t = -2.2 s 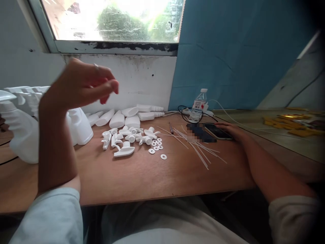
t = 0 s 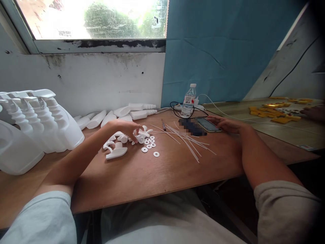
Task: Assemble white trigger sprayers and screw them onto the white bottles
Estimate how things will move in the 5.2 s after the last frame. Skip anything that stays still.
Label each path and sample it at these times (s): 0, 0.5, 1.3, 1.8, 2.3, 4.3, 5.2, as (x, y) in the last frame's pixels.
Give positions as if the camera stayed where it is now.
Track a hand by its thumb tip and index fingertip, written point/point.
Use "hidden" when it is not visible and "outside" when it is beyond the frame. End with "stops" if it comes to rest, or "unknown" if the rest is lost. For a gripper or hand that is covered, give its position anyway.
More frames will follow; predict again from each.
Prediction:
white trigger sprayer head: (140, 138) (141, 138) (147, 148) (152, 170) (153, 170) (158, 170) (158, 168)
left hand: (137, 144)/(141, 133) (138, 143)/(141, 136) (151, 145)/(153, 139) (158, 171)/(146, 161) (159, 171)/(156, 161) (160, 179)/(162, 168) (161, 175)/(156, 172)
right hand: (216, 127)/(207, 118) (210, 125)/(206, 119) (209, 124)/(206, 119) (207, 121)/(206, 119) unknown

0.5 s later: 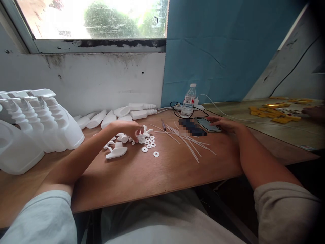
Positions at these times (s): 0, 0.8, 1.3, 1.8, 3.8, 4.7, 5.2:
white trigger sprayer head: (141, 138) (147, 148) (152, 170) (153, 169) (158, 170) stops
small white ring gasket: (156, 154) (156, 154) (156, 154) (156, 154) (156, 154) (155, 154) (154, 162)
left hand: (138, 143)/(141, 135) (151, 144)/(153, 139) (158, 171)/(146, 160) (159, 171)/(156, 161) (160, 178)/(161, 168) (160, 175)/(155, 172) (161, 175)/(161, 166)

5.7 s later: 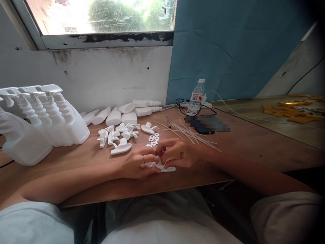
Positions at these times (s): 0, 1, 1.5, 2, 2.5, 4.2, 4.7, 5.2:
thin translucent dip tube: hidden hidden hidden (182, 111) (190, 115) (177, 112) stops
left hand: (160, 171)/(157, 165) (159, 169)/(157, 165) (157, 167)/(158, 157) (158, 168)/(160, 157) (157, 168)/(161, 155) (159, 167)/(155, 164) stops
right hand: (165, 168)/(164, 167) (165, 163)/(161, 162) (175, 128)/(185, 131) (171, 125)/(171, 127) (168, 144)/(166, 146) unknown

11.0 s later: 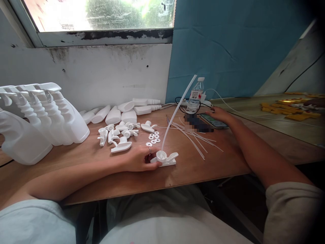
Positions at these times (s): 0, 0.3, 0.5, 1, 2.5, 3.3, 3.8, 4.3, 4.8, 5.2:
white trigger sprayer head: (164, 159) (164, 159) (164, 159) (164, 159) (216, 91) (219, 90) (230, 58) (192, 62) (135, 89) (139, 87)
thin translucent dip tube: (177, 109) (177, 109) (177, 109) (177, 109) (175, 92) (179, 91) hidden hidden hidden hidden
white plastic bottle: (126, 106) (126, 106) (126, 106) (126, 106) (124, 96) (131, 93) (165, 95) (164, 120) (145, 137) (149, 135)
left hand: (159, 165)/(157, 161) (159, 165)/(156, 162) (159, 164)/(156, 162) (159, 164)/(156, 161) (127, 101)/(120, 92) (120, 95)/(116, 88) (146, 102)/(152, 102) (154, 85)/(157, 81) (155, 86)/(157, 85) (151, 86)/(156, 83)
right hand: (205, 111)/(207, 110) (203, 109)/(204, 108) (201, 109)/(199, 110) (177, 117)/(174, 120) (203, 90)/(209, 87) (209, 91)/(208, 90) (210, 66)/(199, 66) (170, 78)/(171, 81) (140, 104)/(136, 104) (143, 108)/(136, 99)

